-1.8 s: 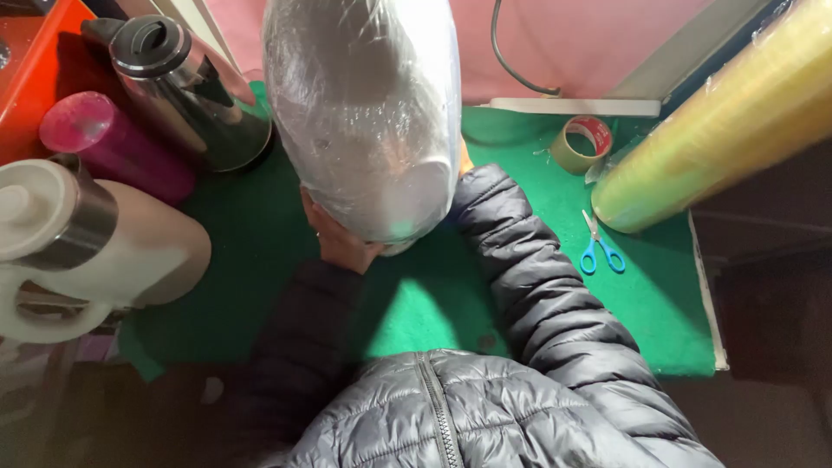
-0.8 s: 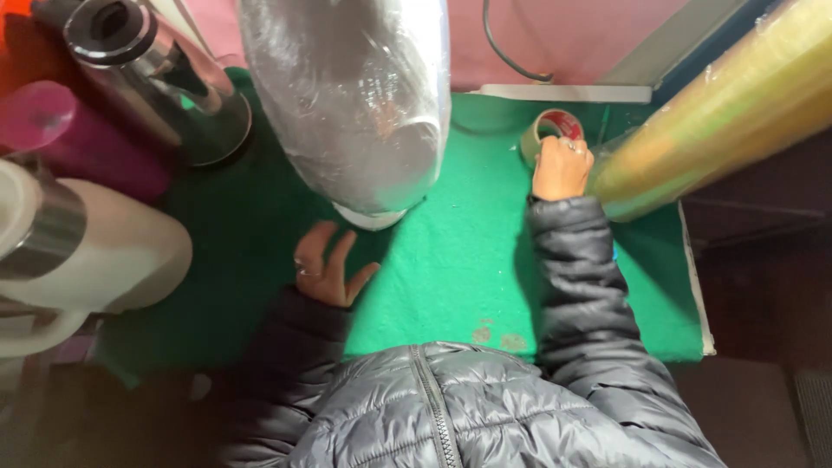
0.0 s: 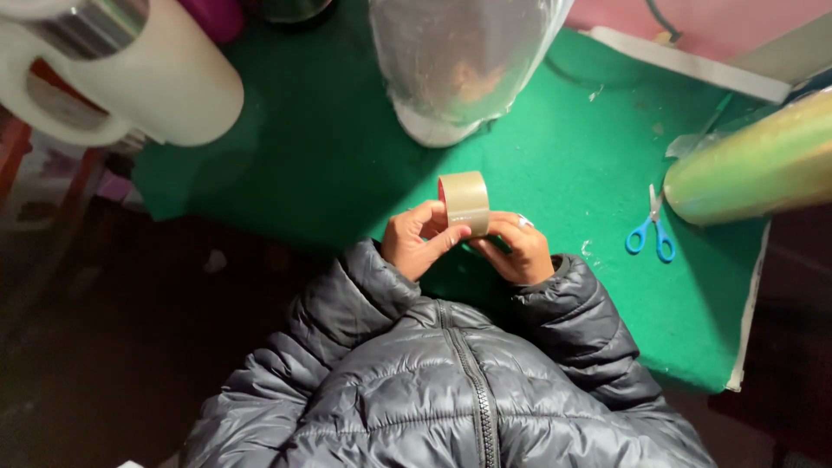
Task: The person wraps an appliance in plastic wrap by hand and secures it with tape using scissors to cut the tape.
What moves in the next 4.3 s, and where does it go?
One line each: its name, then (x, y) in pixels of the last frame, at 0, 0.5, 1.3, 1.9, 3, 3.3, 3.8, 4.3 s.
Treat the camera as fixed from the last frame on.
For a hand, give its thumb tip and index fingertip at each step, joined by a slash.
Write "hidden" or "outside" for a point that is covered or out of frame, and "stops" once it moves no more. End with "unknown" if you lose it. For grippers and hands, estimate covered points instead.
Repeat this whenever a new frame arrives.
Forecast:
roll of packing tape: (463, 204) (495, 214) (496, 232) (487, 214) stops
left hand: (465, 233)/(462, 221) (482, 229)/(462, 198) (487, 213)/(483, 206) (484, 245)/(481, 180) (476, 251)/(482, 198) stops
right hand: (477, 241)/(477, 228) (497, 235)/(496, 231) (503, 249)/(497, 246) (491, 243)/(506, 204) (481, 257)/(498, 244) (486, 251)/(495, 239) (482, 252)/(509, 242) (484, 249)/(510, 234)

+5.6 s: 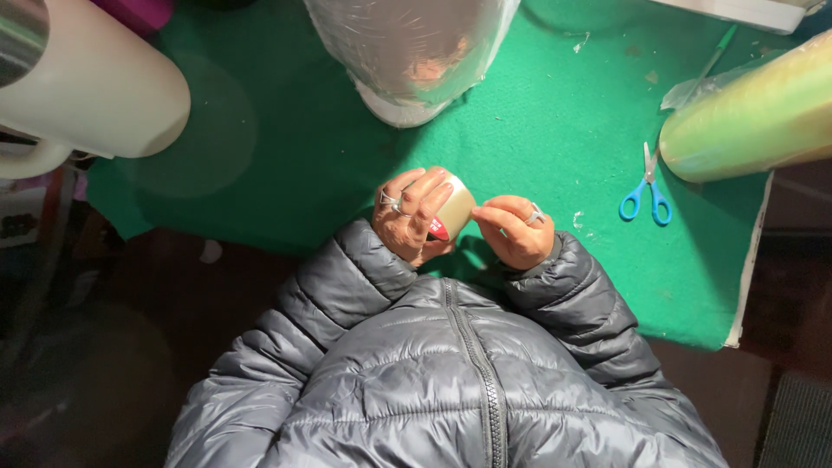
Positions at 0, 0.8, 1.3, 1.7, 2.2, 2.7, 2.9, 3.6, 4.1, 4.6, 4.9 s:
right hand: (478, 217)/(479, 210) (479, 224)/(489, 216) (478, 225)/(489, 211) (478, 225)/(490, 199) (473, 223)/(500, 213) (475, 225)/(493, 217) (480, 226)/(491, 220) (474, 222)/(496, 216) (477, 221)/(499, 203) (482, 217)/(480, 209) (483, 216)/(482, 209)

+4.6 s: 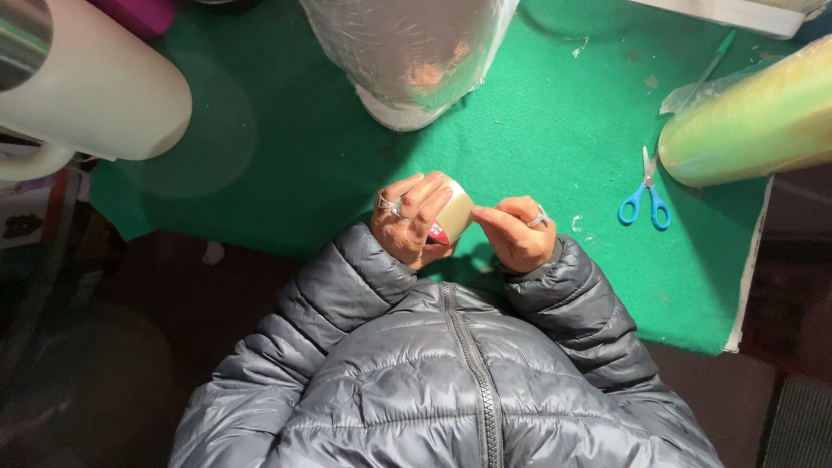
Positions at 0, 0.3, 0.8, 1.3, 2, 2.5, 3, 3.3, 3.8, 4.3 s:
roll of packing tape: (447, 212) (450, 211) (449, 210) (453, 217) (450, 225) (443, 220) (436, 207) (429, 206) (431, 207) (434, 214)
left hand: (456, 237)/(448, 191) (450, 238)/(452, 191) (453, 234)/(447, 184) (469, 254)/(451, 184) (476, 250)/(456, 202) (470, 244)/(442, 196) (457, 227)/(425, 181) (437, 213)/(416, 175) (440, 224)/(419, 179) (449, 229)/(424, 185)
right hand: (481, 218)/(479, 210) (482, 217)/(481, 210) (478, 224)/(479, 217) (487, 219)/(490, 212) (482, 225)/(483, 219) (477, 231)/(479, 223) (476, 234)/(475, 228) (475, 236)/(475, 230) (469, 226)/(490, 218) (474, 222)/(495, 222)

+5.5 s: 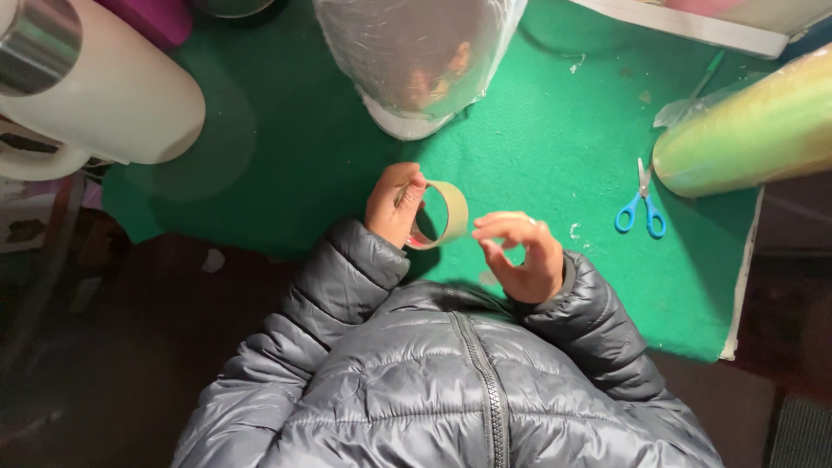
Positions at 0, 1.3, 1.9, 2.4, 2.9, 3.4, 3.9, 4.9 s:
roll of packing tape: (435, 214) (446, 222) (457, 259) (466, 255) (466, 262) stops
blue-handled scissors: (642, 199) (642, 199) (642, 199) (642, 199) (642, 199) (648, 207) (653, 214) (514, 258)
left hand: (420, 183)/(419, 178) (460, 230)/(444, 185) (458, 283)/(467, 227) (463, 279)/(468, 220) (459, 287)/(499, 222) (461, 294)/(490, 215) stops
right hand: (484, 244)/(503, 239) (511, 218)/(521, 204) (496, 199)/(510, 192) (508, 187)/(520, 180) (508, 186)/(514, 179) (600, 190)/(620, 168) (641, 229)/(665, 214) (526, 294)/(522, 244)

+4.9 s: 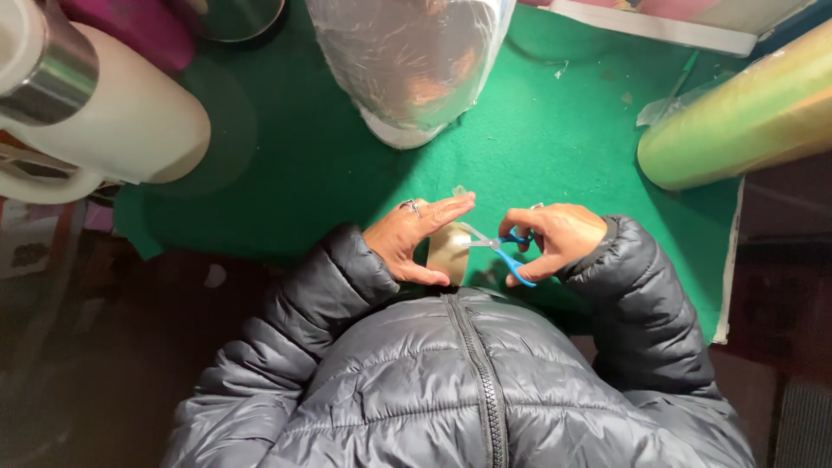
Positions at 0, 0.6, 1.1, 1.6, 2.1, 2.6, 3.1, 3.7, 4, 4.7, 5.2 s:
blue-handled scissors: (499, 247) (491, 245) (496, 247) (483, 248) (482, 249) (479, 247) (519, 238) (476, 243) (481, 238) (483, 250) (545, 190)
left hand: (445, 283)/(470, 203) (445, 282)/(470, 201) (446, 283)/(471, 200) (445, 285)/(471, 201) (447, 286)/(470, 200) (444, 286)/(468, 198) (446, 282)/(463, 192) (447, 283)/(471, 197) (448, 285)/(466, 191) (456, 277)/(435, 161) (452, 284)/(434, 171)
right hand: (513, 281)/(506, 234) (513, 270)/(499, 239) (516, 283)/(501, 237) (508, 276)/(493, 238) (506, 283)/(490, 239) (503, 282)/(490, 238) (536, 276)/(523, 231) (499, 273)/(488, 233) (503, 262)/(492, 233) (498, 296)/(496, 233) (546, 218)/(545, 194)

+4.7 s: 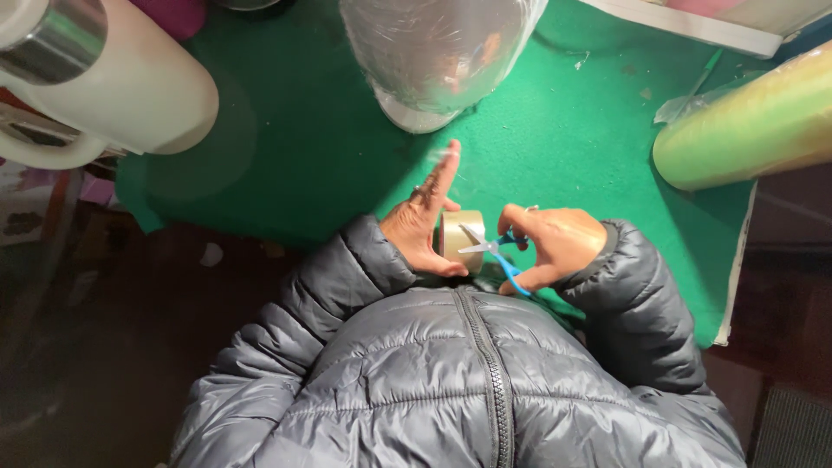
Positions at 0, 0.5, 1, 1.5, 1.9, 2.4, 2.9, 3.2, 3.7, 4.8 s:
plastic-wrapped appliance: (438, 40) (438, 40) (438, 40) (438, 40) (438, 40) outside outside outside outside outside
roll of packing tape: (462, 241) (460, 245) (456, 235) (544, 138) (575, 137) stops
blue-handled scissors: (495, 247) (558, 189) (561, 204) stops
strip of clear tape: (445, 159) (444, 160) (431, 157) (351, 126) (314, 51) (314, 26) (267, 71) (264, 73) (286, 20) outside
left hand: (465, 272)/(453, 153) (461, 279)/(452, 163) (461, 270)/(441, 161) (418, 204)/(363, 125) (423, 137)/(336, 38) (426, 121)/(323, 10) (372, 93)/(265, 54) (336, 81)/(262, 52) (343, 85)/outside (431, 60)/outside
right hand: (508, 294)/(508, 230) (556, 218)/(557, 194) (472, 277)/(467, 187) (548, 154)/(582, 85) (488, 144)/(558, 44) (459, 126)/(499, 38) (458, 123)/(481, 66) (457, 116)/(476, 65) (459, 120)/(470, 76) (503, 86)/outside

